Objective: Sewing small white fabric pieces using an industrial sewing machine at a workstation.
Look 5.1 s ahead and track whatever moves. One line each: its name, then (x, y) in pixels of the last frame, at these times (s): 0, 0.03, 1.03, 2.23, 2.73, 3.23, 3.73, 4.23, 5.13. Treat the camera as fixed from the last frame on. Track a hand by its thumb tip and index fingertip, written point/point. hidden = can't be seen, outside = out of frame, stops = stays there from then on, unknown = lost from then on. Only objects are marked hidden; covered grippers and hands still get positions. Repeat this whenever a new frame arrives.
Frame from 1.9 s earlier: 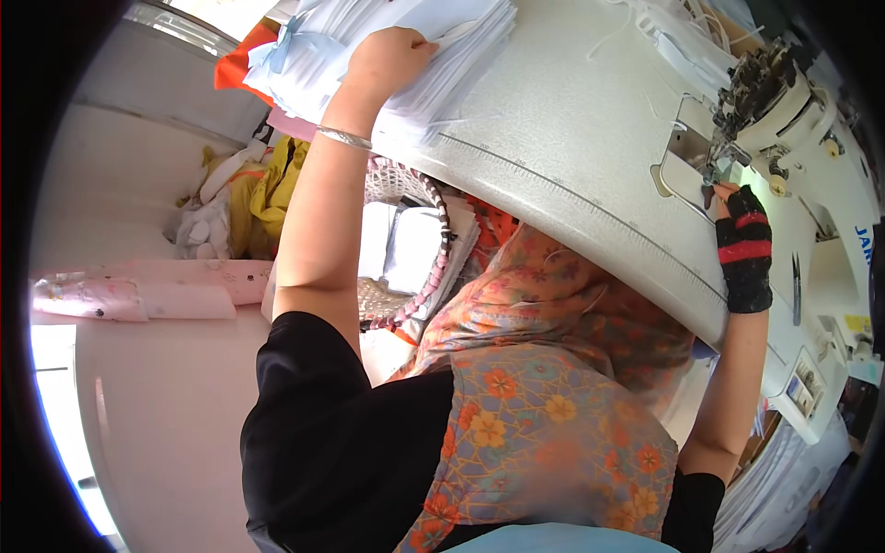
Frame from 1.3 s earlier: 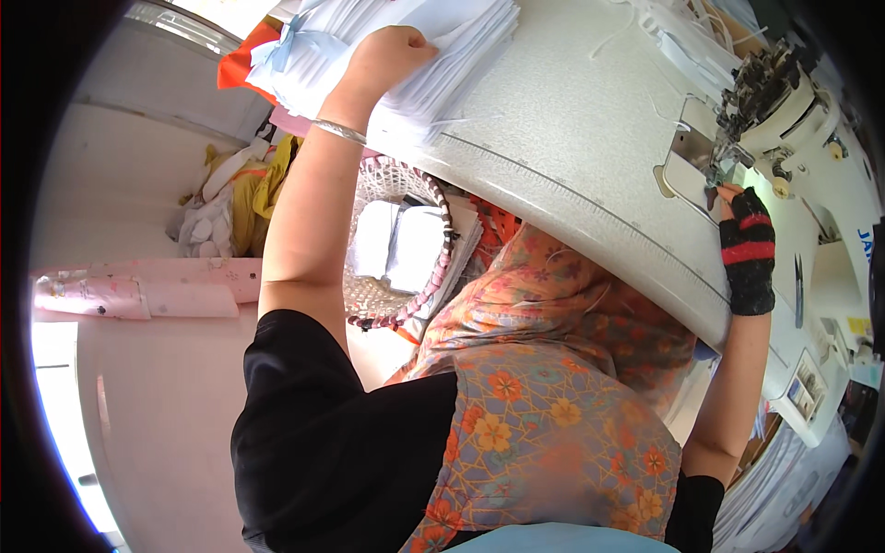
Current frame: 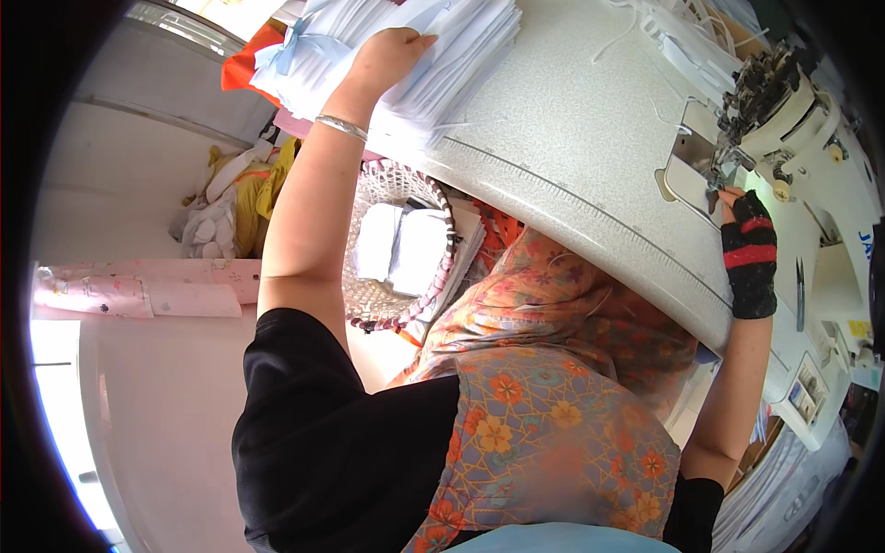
white fabric piece with blue cartoon print: (431, 18) (433, 18) (603, 73) (620, 213) (619, 217) (620, 215) (616, 234) (626, 216) (641, 179)
left hand: (436, 41)/(419, 46) (435, 41)/(419, 46) (604, 125)/(639, 103) (649, 148)/(642, 124) (643, 139)/(634, 135) (646, 136)/(643, 128) (677, 209)/(681, 195) (689, 230)/(709, 199) (678, 222)/(702, 199)
right hand: (728, 206)/(723, 196) (728, 206)/(722, 195) (725, 212)/(719, 199) (674, 237)/(683, 214) (673, 219)/(680, 202) (675, 222)/(682, 216) (681, 237)/(687, 230) (723, 207)/(721, 189) (713, 240)/(701, 209)

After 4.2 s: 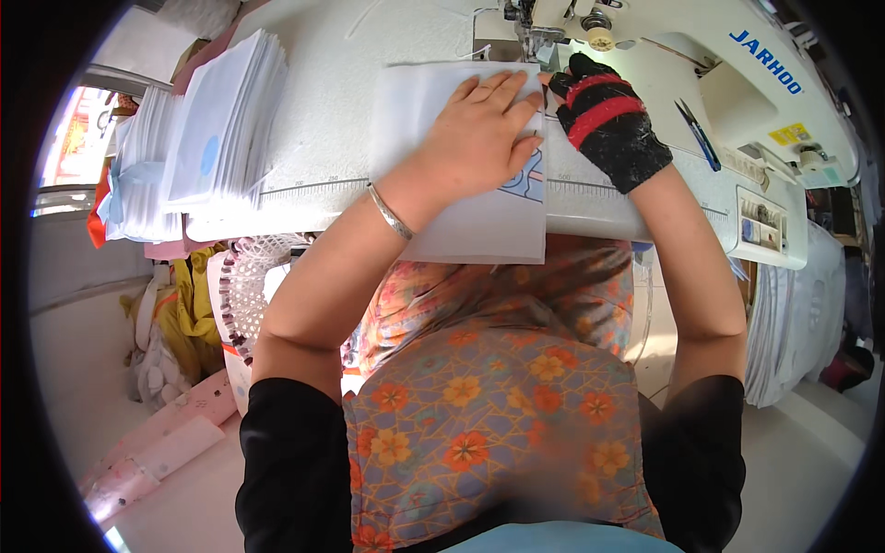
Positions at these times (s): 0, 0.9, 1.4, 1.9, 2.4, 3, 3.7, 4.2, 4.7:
white fabric piece with blue cartoon print: (459, 163) (452, 120) (447, 81) (456, 68) (455, 44) (447, 27) (426, 114) (422, 84) (427, 58)
left hand: (530, 138)/(535, 96) (513, 137)/(526, 100) (507, 124)/(518, 95) (507, 117)/(517, 98) (492, 100)/(522, 83) (496, 72)/(506, 63) (517, 117)/(512, 80) (493, 102)/(513, 88) (494, 82)/(516, 65)
right hand: (559, 94)/(548, 79) (564, 132)/(534, 110) (557, 127)/(533, 103) (558, 125)/(534, 102) (556, 121)/(533, 91) (553, 117)/(533, 91) (560, 122)/(534, 101) (559, 122)/(532, 92) (558, 115)/(533, 82)

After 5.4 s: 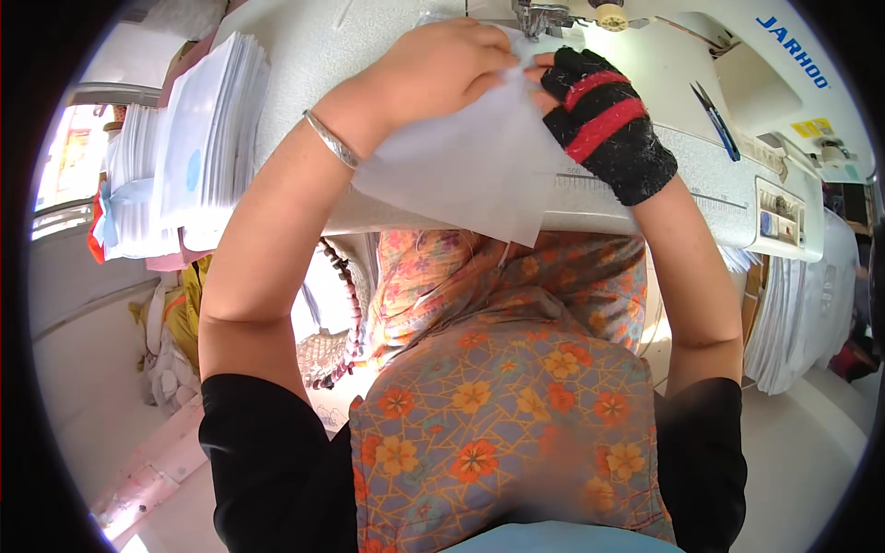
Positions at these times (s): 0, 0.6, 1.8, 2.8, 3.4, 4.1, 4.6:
white fabric piece with blue cartoon print: (470, 155) (499, 155) (473, 146) (481, 146) (503, 121) (488, 43) (485, 32)
left hand: (475, 84)/(496, 69) (519, 119)/(523, 64) (428, 208)/(428, 170) (491, 101)/(491, 51) (510, 131)/(528, 82) (503, 85)/(521, 60) (504, 83)/(522, 56)
right hand: (544, 95)/(534, 74) (559, 96)/(540, 76) (497, 100)/(474, 85) (543, 86)/(521, 62) (549, 103)/(531, 79) stops

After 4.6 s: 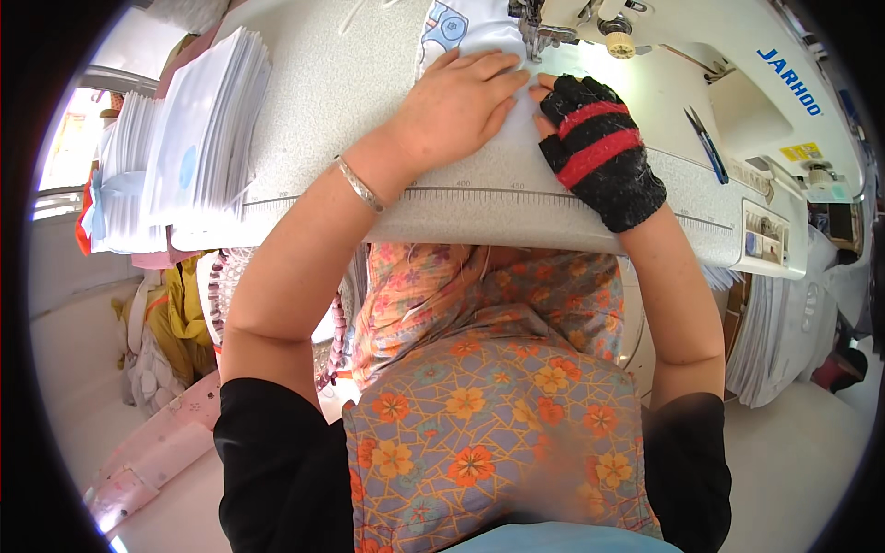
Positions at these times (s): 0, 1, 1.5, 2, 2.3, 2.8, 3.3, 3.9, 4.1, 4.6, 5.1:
white fabric piece with blue cartoon print: (491, 48) (481, 33) (480, 35) (479, 41) (485, 46) (504, 69) (499, 67) (505, 88) (506, 89) (500, 84) (436, 80)
left hand: (506, 100)/(525, 75) (499, 82)/(520, 65) (479, 89)/(511, 66) (503, 103)/(514, 68) (519, 116)/(517, 80) (484, 34)/(482, 28) (504, 35)/(488, 24) (497, 48)/(495, 48) (498, 44)/(495, 45) (485, 55)/(485, 55) (334, 52)/(331, 57)

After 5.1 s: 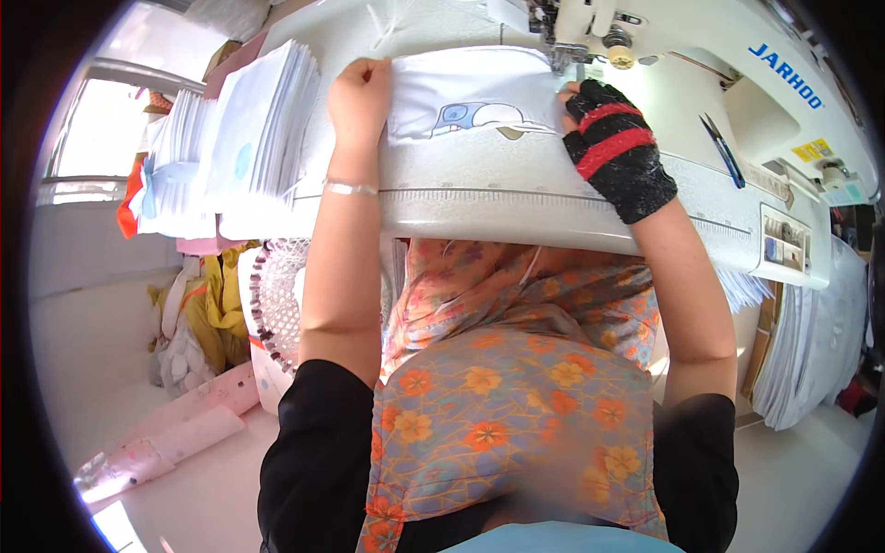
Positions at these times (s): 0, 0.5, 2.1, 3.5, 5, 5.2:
white fabric piece with blue cartoon print: (473, 94) (484, 59) (473, 68) (418, 33) (258, 288) (347, 285)
left hand: (380, 66)/(378, 71) (428, 7)/(419, 15) (539, 122)/(551, 106) (415, 62)/(421, 50) (288, 321)/(277, 300) (359, 303)/(356, 290)
right hand: (572, 118)/(565, 97) (577, 121)/(561, 104) (587, 134)/(565, 106) (589, 114)/(578, 103) (619, 155)/(605, 145) (604, 155)/(592, 144)

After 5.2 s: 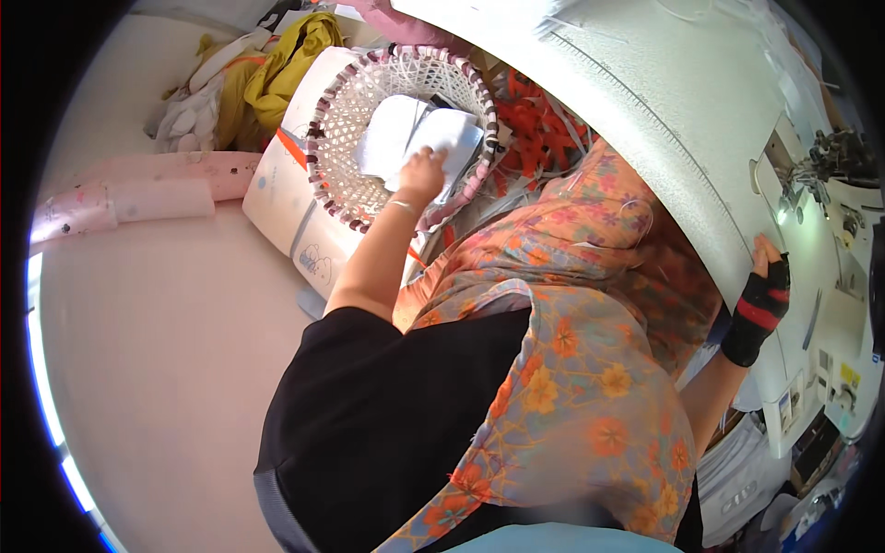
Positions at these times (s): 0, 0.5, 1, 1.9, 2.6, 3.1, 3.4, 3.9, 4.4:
white fabric piece with blue cartoon print: (442, 142) (458, 157) (458, 157) (458, 157) hidden hidden hidden hidden hidden
white fabric piece with blue circle: outside outside outside outside (710, 159) (695, 176) (697, 179) (695, 178) (690, 179)
left hand: (439, 167)/(444, 153) outside outside outside (739, 230)/(728, 205) (749, 201)/(763, 189) (748, 211)/(750, 202) (746, 197)/(765, 191) (745, 207)/(771, 193)
right hand: (763, 251)/(760, 236) (752, 250)/(754, 240) (748, 249)/(752, 237) (748, 250)/(752, 236) (763, 257)/(773, 234) (747, 253)/(756, 228) (749, 252)/(758, 227) (749, 250)/(756, 228) (768, 241)/(774, 223)

